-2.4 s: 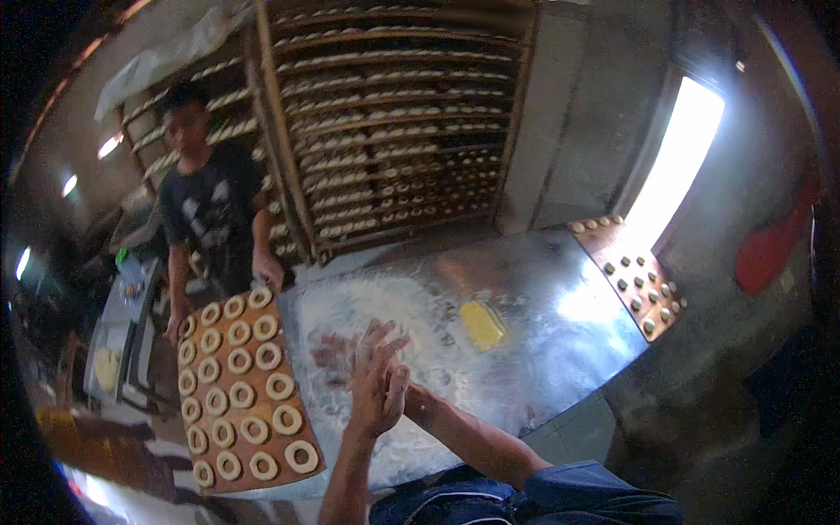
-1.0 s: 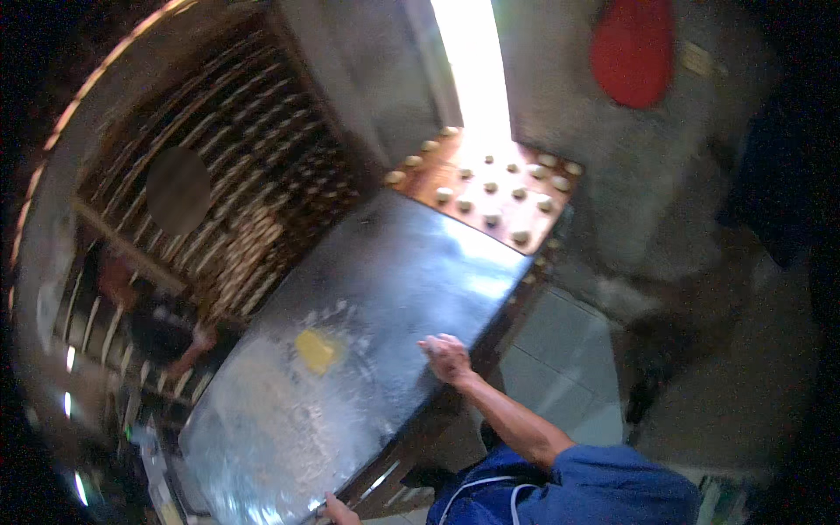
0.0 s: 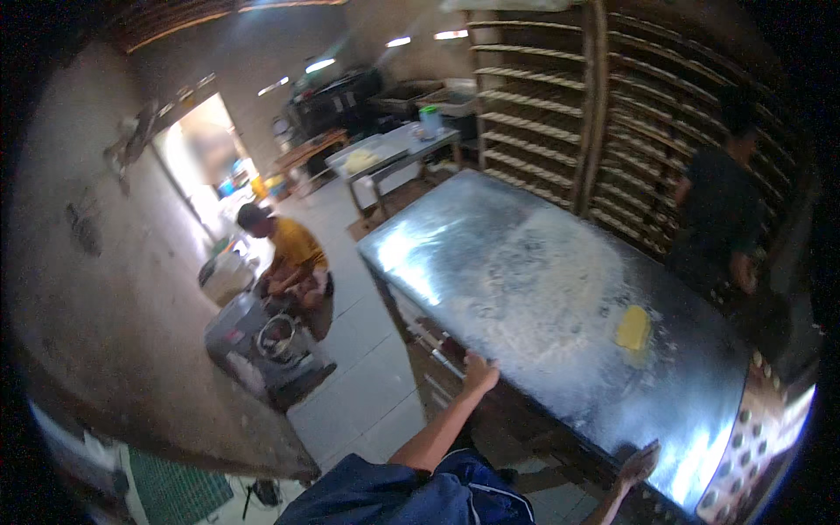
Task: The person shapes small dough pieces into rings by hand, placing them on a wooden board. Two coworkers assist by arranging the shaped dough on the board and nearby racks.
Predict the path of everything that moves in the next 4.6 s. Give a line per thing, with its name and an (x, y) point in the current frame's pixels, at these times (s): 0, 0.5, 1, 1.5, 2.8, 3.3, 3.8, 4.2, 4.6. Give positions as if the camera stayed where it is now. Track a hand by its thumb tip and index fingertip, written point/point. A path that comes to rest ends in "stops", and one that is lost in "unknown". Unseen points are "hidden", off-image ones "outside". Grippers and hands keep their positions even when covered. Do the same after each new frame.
right hand: (648, 451)/(660, 445) (662, 439)/(666, 442) stops

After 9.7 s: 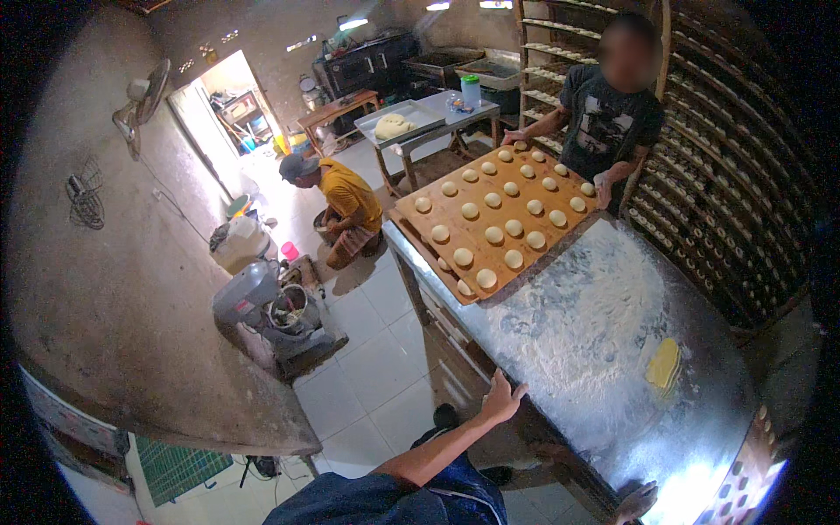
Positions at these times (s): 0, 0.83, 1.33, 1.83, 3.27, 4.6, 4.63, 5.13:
left hand: (526, 385)/(497, 367) (467, 349)/(459, 341) (465, 321)/(444, 312) (461, 322)/(437, 310) (455, 323)/(448, 306) (454, 323)/(439, 310) (459, 323)/(444, 310) (467, 322)/(447, 313)
right hand: (647, 480)/(658, 482) (631, 439)/(639, 441) (631, 450)/(637, 455) (626, 465)/(626, 470) (625, 460)/(618, 467) (628, 460)/(622, 468) (630, 463)/(625, 471) (635, 453)/(631, 464)

